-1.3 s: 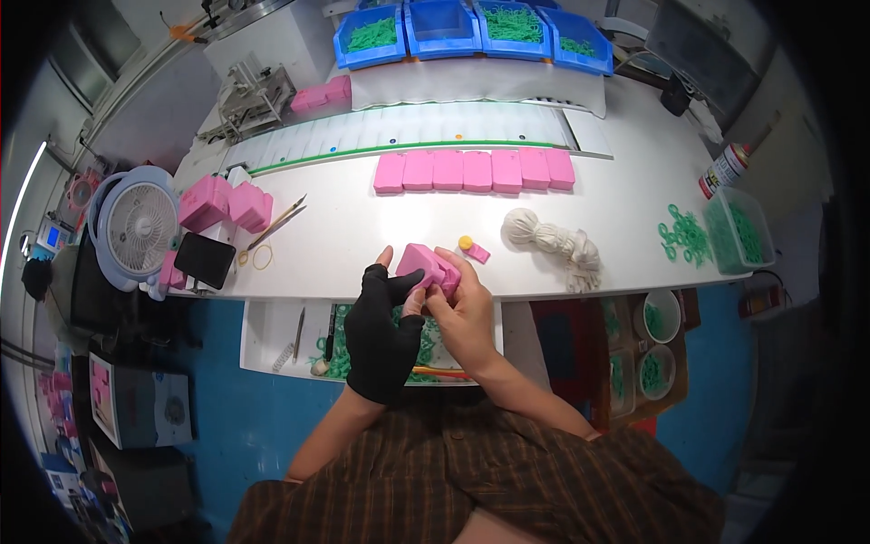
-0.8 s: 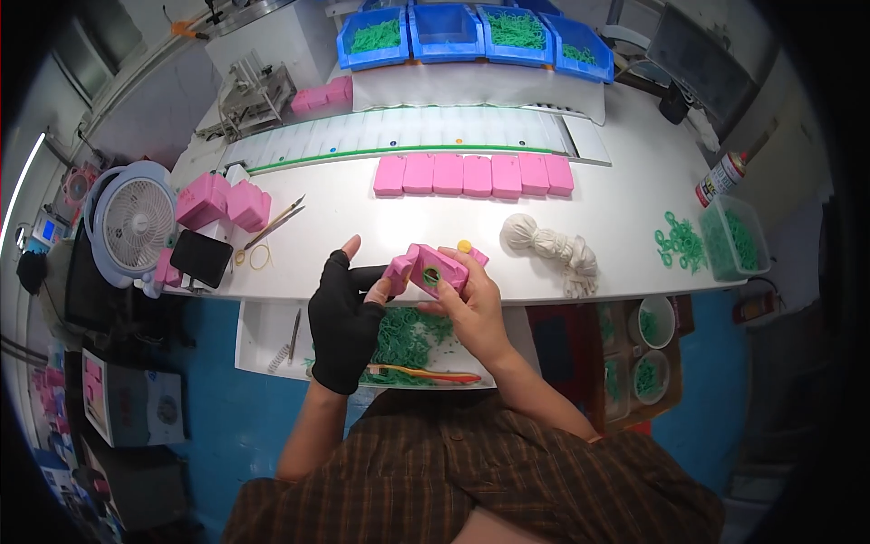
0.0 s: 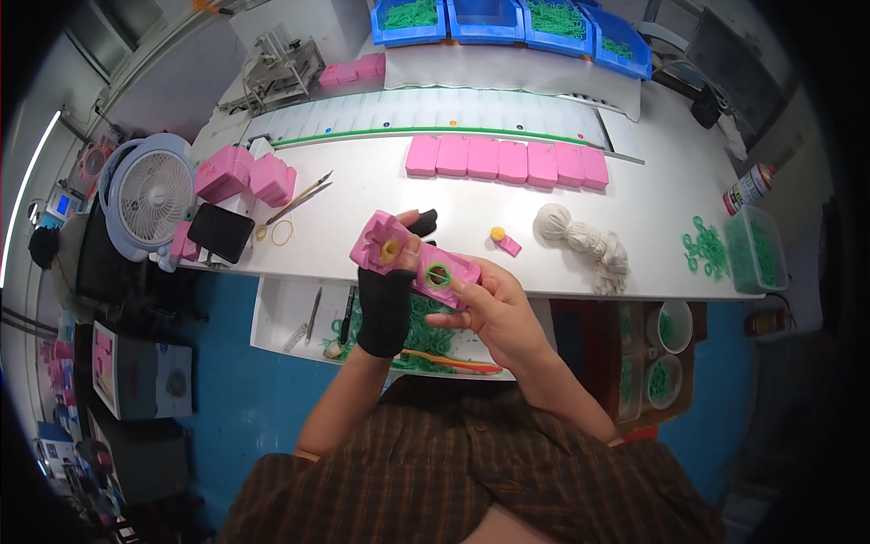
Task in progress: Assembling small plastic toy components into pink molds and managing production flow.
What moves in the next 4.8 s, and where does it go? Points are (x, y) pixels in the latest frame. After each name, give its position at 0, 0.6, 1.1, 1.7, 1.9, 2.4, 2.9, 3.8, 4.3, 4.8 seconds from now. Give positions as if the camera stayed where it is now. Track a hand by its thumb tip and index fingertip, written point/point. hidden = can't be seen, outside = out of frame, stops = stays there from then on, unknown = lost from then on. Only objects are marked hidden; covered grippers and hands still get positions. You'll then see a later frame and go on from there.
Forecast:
pink rubber mold: (413, 260) (403, 273) (426, 280) (414, 279) (398, 271) (419, 283) (415, 285) (412, 297) (388, 262) (383, 257)
green plastic ring with stem: (438, 275) (431, 280) (445, 282) (434, 284) (423, 275) (462, 301) (434, 289) (452, 311) (432, 251) (425, 238)
left hand: (412, 242)/(411, 216) (404, 252)/(410, 265) (424, 261)/(423, 262) (414, 278)/(400, 252) (409, 262)/(404, 261) (431, 263)/(450, 274) (414, 264)/(465, 280) (431, 283)/(450, 293) (398, 240)/(438, 244) (391, 235)/(440, 235)
right hand: (456, 276)/(436, 262) (461, 282)/(456, 287) (467, 289)/(465, 296) (462, 299)/(459, 294) (465, 301)/(457, 279) (472, 306)/(472, 306) (465, 306)/(464, 291) (474, 285)/(481, 287) (448, 255)/(466, 234) (437, 260)/(447, 252)

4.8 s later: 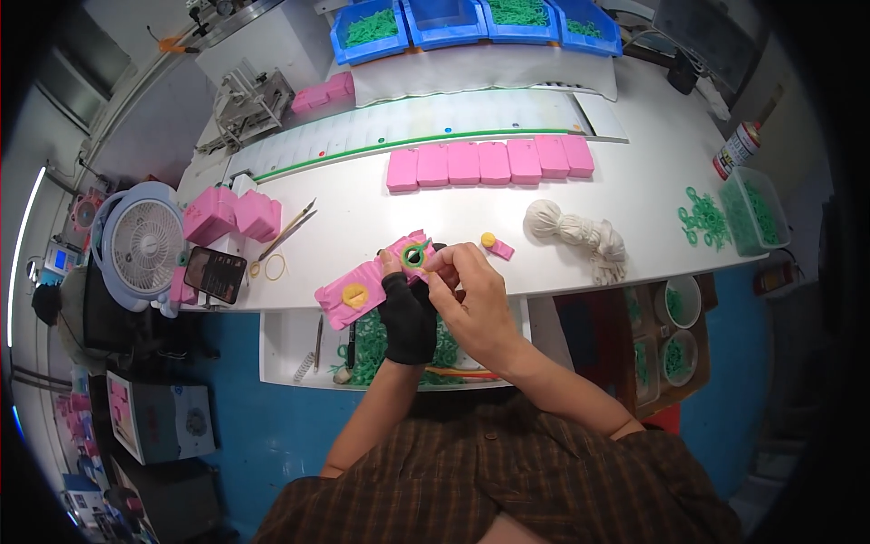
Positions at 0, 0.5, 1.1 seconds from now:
green plastic ring with stem: (415, 254) (418, 252) (453, 229)
left hand: (381, 256)/(431, 248) (381, 251)/(419, 265) (377, 260)/(414, 245)
right hand: (429, 277)/(439, 267) (416, 267)/(422, 265) (444, 245)/(452, 237)

